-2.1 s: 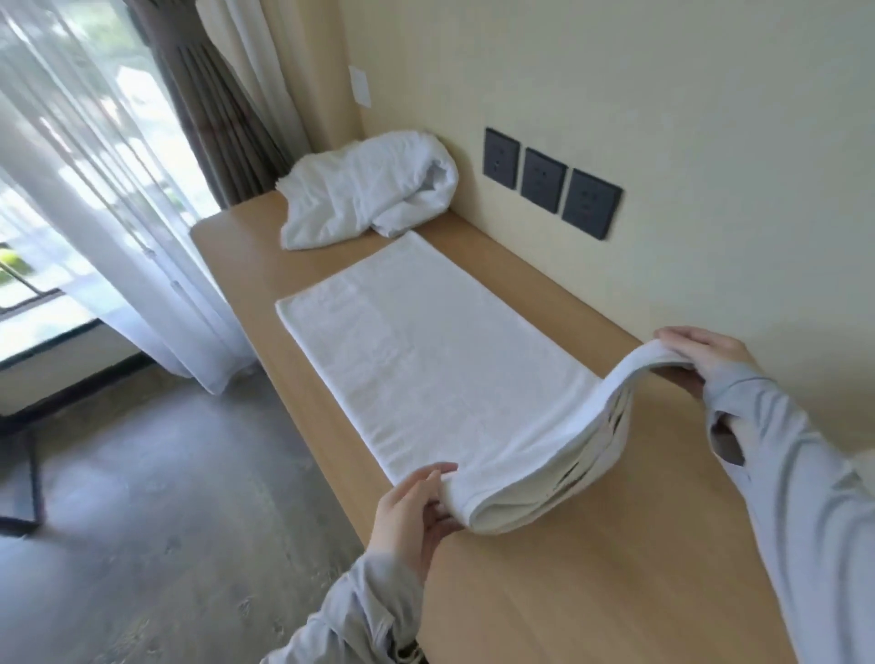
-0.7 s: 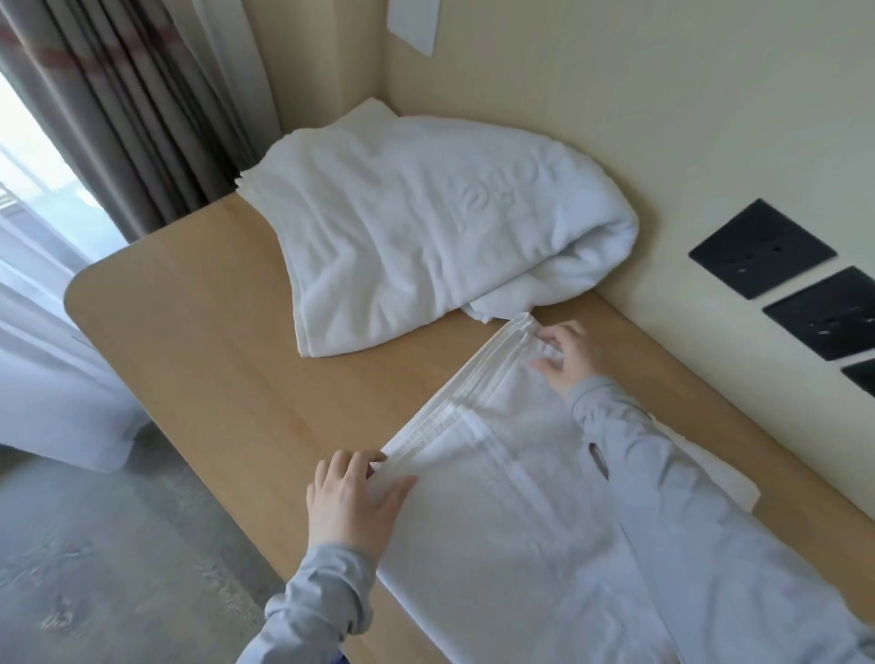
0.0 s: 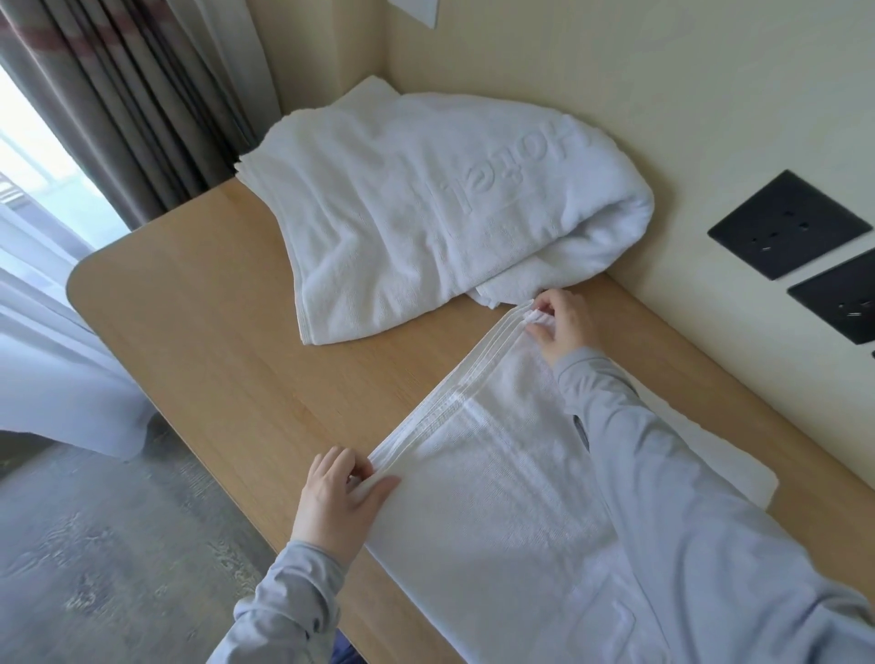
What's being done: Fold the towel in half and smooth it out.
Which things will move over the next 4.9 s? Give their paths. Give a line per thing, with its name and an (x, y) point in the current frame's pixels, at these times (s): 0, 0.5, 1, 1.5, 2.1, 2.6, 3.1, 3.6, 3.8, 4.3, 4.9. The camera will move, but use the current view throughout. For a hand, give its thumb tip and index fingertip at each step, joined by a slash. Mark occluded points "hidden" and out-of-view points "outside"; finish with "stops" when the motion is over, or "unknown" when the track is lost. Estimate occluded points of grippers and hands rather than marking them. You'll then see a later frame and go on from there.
white hotel towel: (547, 507) (548, 504) (554, 504) (601, 545) (602, 553) (594, 550) (590, 551) (592, 565) (582, 553) (592, 556) (592, 564)
left hand: (394, 483)/(369, 485) (369, 483)/(352, 496) (404, 458)/(374, 455) (453, 489)/(426, 464) (456, 470)/(434, 482) (490, 520)/(473, 466) (490, 517)/(471, 461) (606, 612)/(552, 538) outside/(590, 604) outside/(648, 646) (479, 612)/(443, 623)
right hand: (530, 328)/(539, 314) (530, 301)/(541, 307) (567, 344)/(594, 343) (602, 391)/(604, 369) (464, 408)/(507, 412) (511, 472)/(492, 424) (520, 522)/(507, 467) (639, 542)/(634, 485) (659, 608)/(637, 541) (707, 644)/(675, 574) (688, 444)/(693, 418)

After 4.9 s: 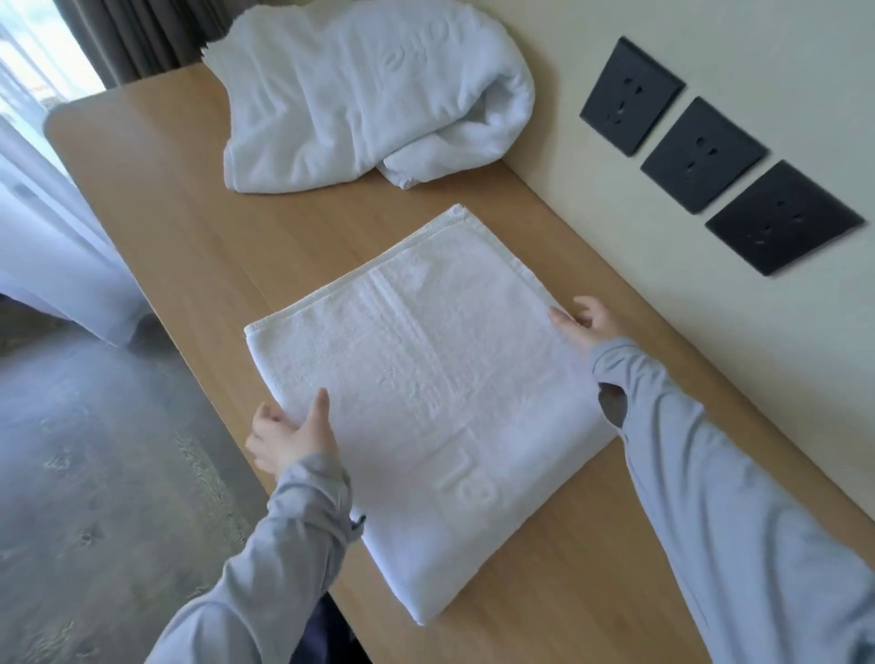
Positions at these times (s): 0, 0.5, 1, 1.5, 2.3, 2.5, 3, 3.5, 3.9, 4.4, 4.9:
white hotel towel: (437, 390) (440, 380) (500, 441) (497, 430) (500, 446) (510, 452) (523, 424) (527, 418) (539, 414) (537, 410) (526, 409)
left hand: (317, 391)/(293, 405) (328, 339)/(308, 349) (498, 313)/(483, 285) (447, 401)/(475, 356) (331, 438)/(395, 416) (401, 358)/(436, 365) (493, 309)/(500, 291) (500, 289)/(505, 282) (554, 324)/(561, 286) (553, 386)/(588, 348) (514, 346)/(535, 311)
right hand: (547, 308)/(568, 300) (537, 304)/(576, 297) (607, 542)/(626, 571) (485, 521)/(534, 496) (502, 630)/(507, 572) (586, 615)/(578, 551) (631, 451)/(647, 439) (647, 453)/(667, 460) (649, 450)/(694, 453) (545, 394)/(582, 375) (625, 450)/(674, 437)

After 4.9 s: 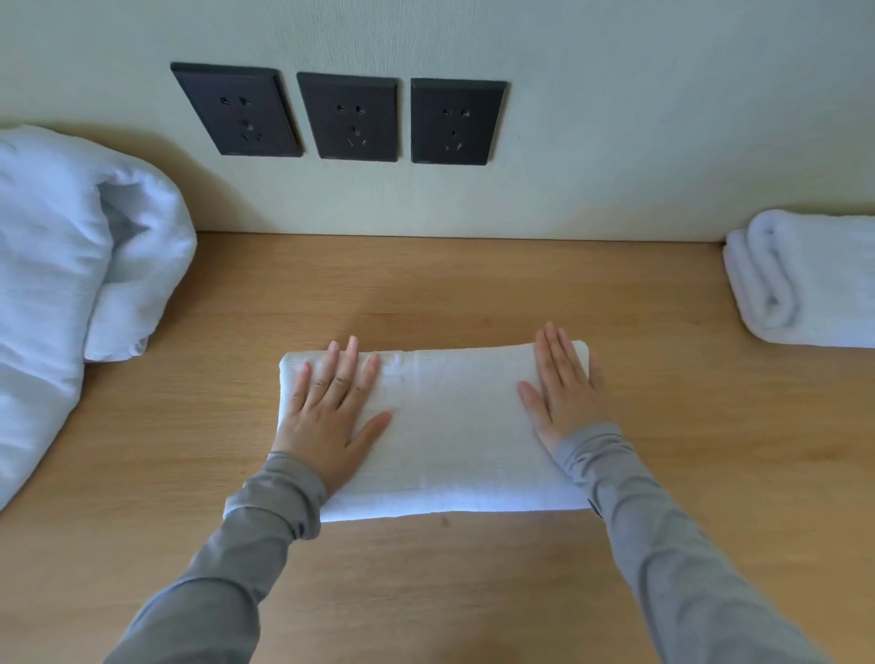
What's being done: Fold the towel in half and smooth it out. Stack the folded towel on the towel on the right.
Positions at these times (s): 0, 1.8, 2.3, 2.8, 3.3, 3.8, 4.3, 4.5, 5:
white hotel towel: (440, 431) hidden hidden outside outside outside outside outside outside

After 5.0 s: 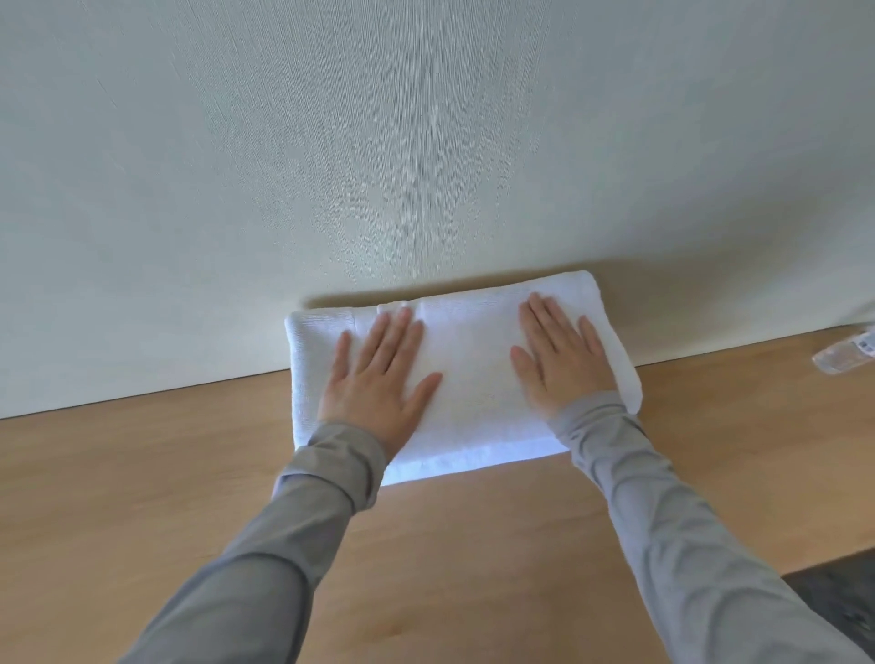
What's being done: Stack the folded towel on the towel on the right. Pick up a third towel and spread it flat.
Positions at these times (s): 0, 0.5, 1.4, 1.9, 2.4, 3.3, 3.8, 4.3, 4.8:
white hotel towel: (462, 372) (422, 366) stops
left hand: (430, 373)/(415, 314) (364, 356)/(336, 288) unknown
right hand: (518, 348)/(524, 302) (489, 311)/(501, 259) unknown

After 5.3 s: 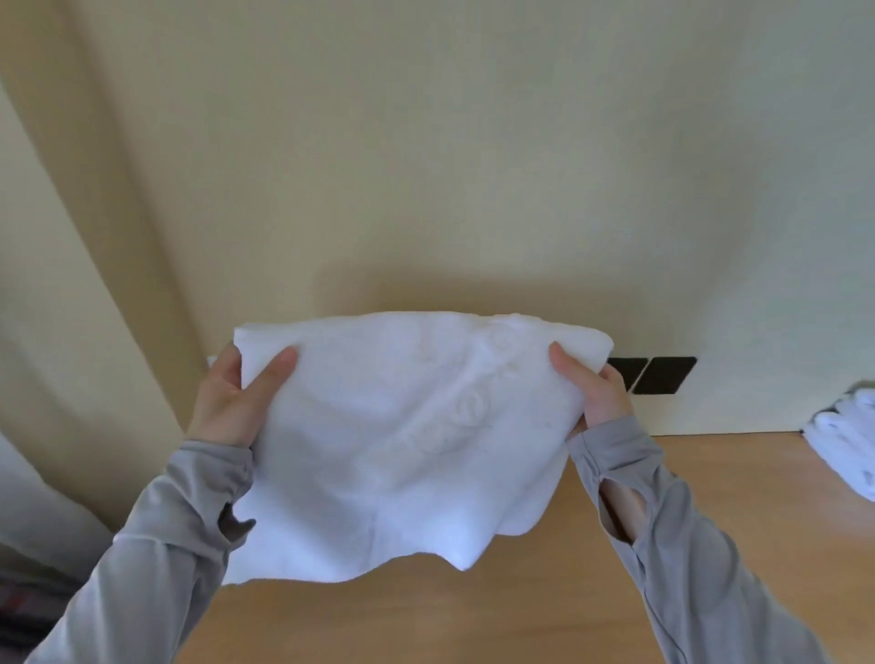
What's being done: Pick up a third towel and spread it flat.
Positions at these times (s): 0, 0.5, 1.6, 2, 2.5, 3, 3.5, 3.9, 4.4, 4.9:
white hotel towel: (403, 438) (723, 441) (684, 552) (814, 477) (765, 606) (803, 613) (732, 585) (701, 562) (698, 544) (708, 541)
left hand: (290, 349)/(283, 344) (622, 234)/(603, 232) outside/(715, 587) (699, 475)/(670, 457) outside/(725, 630) (641, 583)/(611, 563) (565, 513)/(525, 510) (568, 508)/(561, 494) (553, 486)/(524, 484) (582, 482)/(590, 477)
right hand: (548, 348)/(541, 346) outside (813, 621)/(816, 614) outside outside (767, 550)/(741, 534) (620, 500)/(602, 487) (567, 490)/(557, 474) (606, 482)/(615, 485) (593, 473)/(595, 474)

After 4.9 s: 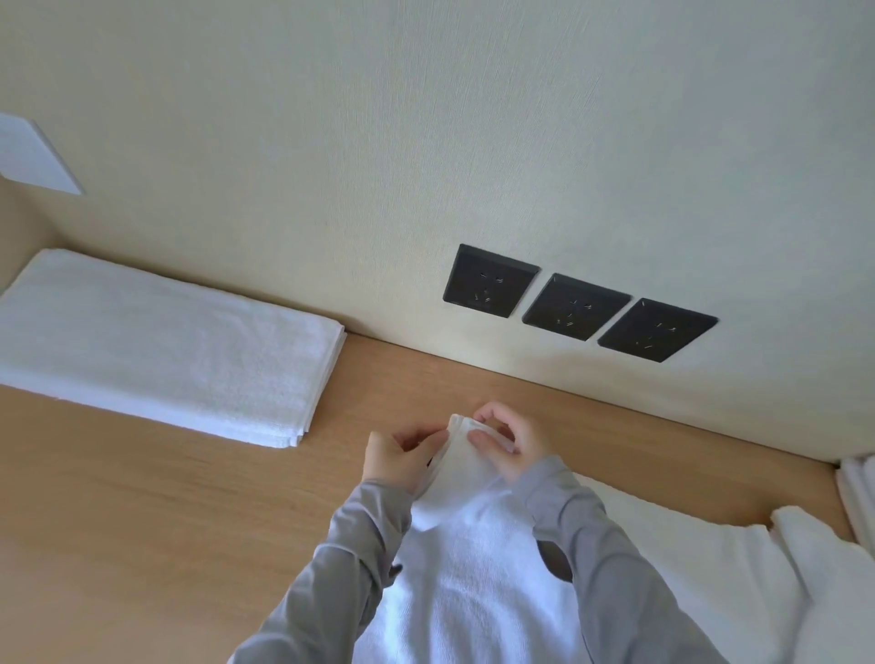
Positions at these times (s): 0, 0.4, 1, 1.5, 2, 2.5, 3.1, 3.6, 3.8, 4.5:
white hotel towel: (574, 575) (583, 610) (648, 645) (803, 619) hidden hidden hidden outside outside outside
left hand: (446, 435)/(455, 434) (463, 444)/(464, 442) (409, 587)/(387, 598) (541, 425)/(444, 450) unknown
right hand: (467, 429)/(470, 431) (479, 437)/(488, 432) (700, 391)/(729, 390) outside unknown

